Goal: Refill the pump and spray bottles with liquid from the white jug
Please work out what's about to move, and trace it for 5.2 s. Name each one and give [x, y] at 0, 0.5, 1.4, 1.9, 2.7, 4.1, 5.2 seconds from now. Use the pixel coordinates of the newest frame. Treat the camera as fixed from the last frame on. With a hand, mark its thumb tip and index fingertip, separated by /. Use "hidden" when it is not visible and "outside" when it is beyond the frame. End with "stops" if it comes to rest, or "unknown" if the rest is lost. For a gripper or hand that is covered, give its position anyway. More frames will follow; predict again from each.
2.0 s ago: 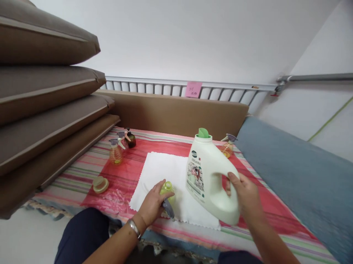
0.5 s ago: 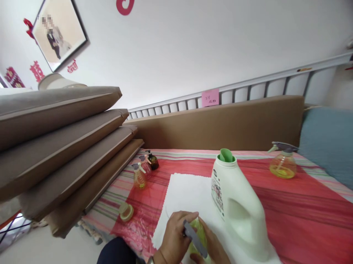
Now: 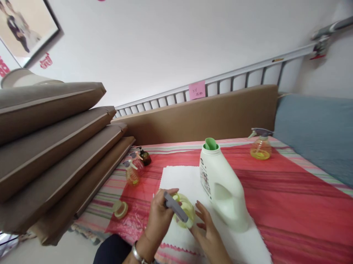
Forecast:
round yellow spray bottle: [184, 210] [197, 222] [191, 231] [193, 228] [195, 228] [193, 234] [194, 237]
grey and green spray head: [176, 208] [170, 207] [146, 192] [164, 198] [168, 213] [167, 197] [171, 185]
left hand: [179, 203]/[178, 192] [184, 205]/[179, 190] [162, 185]/[162, 177] [175, 192]/[180, 195] [179, 205]/[182, 200] [180, 196]/[180, 207] [181, 193]/[183, 203]
right hand: [192, 222]/[197, 204] [210, 219]/[196, 214] [203, 225]/[191, 216] [205, 222]/[192, 217] [205, 223]/[195, 213] [202, 246]/[183, 237] [207, 226]/[181, 229]

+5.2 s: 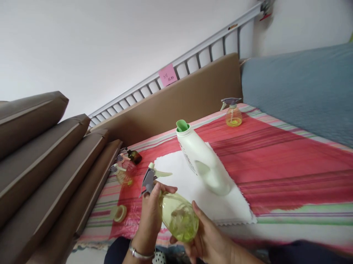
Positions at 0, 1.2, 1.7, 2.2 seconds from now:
round yellow spray bottle: [179, 217] [181, 218] [181, 218] [171, 211]
grey and green spray head: [149, 178] [154, 184] [165, 179] [170, 185]
left hand: [159, 182]/[164, 191] [168, 187]/[175, 194] [169, 214]/[174, 191] [179, 221]/[167, 194]
right hand: [191, 202]/[171, 214] [193, 208]/[176, 217] [193, 202]/[177, 230] [183, 196]/[185, 193]

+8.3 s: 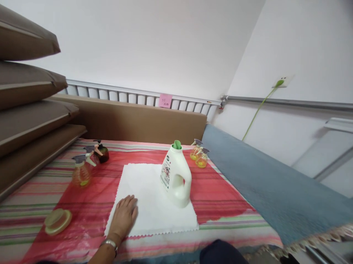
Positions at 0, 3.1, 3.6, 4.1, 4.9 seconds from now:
tall ribbed yellow spray bottle: [82, 175] [84, 178] [95, 176] [127, 220] [137, 249]
grey and green spray head: [81, 159] [81, 161] [85, 159] [75, 196] [72, 237]
left hand: [136, 207]/[138, 200] [82, 163]/[78, 161] [93, 160]/[91, 160] [101, 188]/[102, 193] [108, 206]/[112, 222]

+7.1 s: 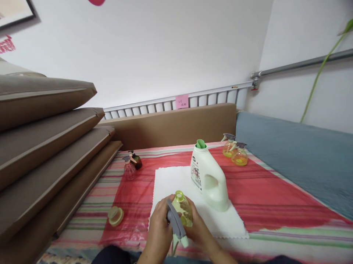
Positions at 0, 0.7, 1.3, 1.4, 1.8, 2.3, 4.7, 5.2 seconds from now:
white detergent jug: [208, 176] [208, 176] [204, 177] [206, 178] [234, 200] [240, 225] [242, 220] [243, 219]
grey and green spray head: [176, 222] [182, 212] [185, 219] [185, 220] [186, 222] [188, 221] [190, 223] [191, 223]
left hand: [176, 213]/[175, 195] [180, 207]/[181, 196] [181, 214]/[181, 198] [179, 215]/[180, 198] [178, 219]/[181, 199] [178, 221]/[181, 199] [180, 225]/[184, 200] [181, 225]/[185, 199]
right hand: [175, 220]/[182, 195] [184, 223]/[183, 200] [211, 180]/[213, 182] [210, 179]/[213, 181] [231, 184]/[238, 188] [245, 217]/[255, 224] [226, 202]/[237, 207] [225, 201]/[240, 207]

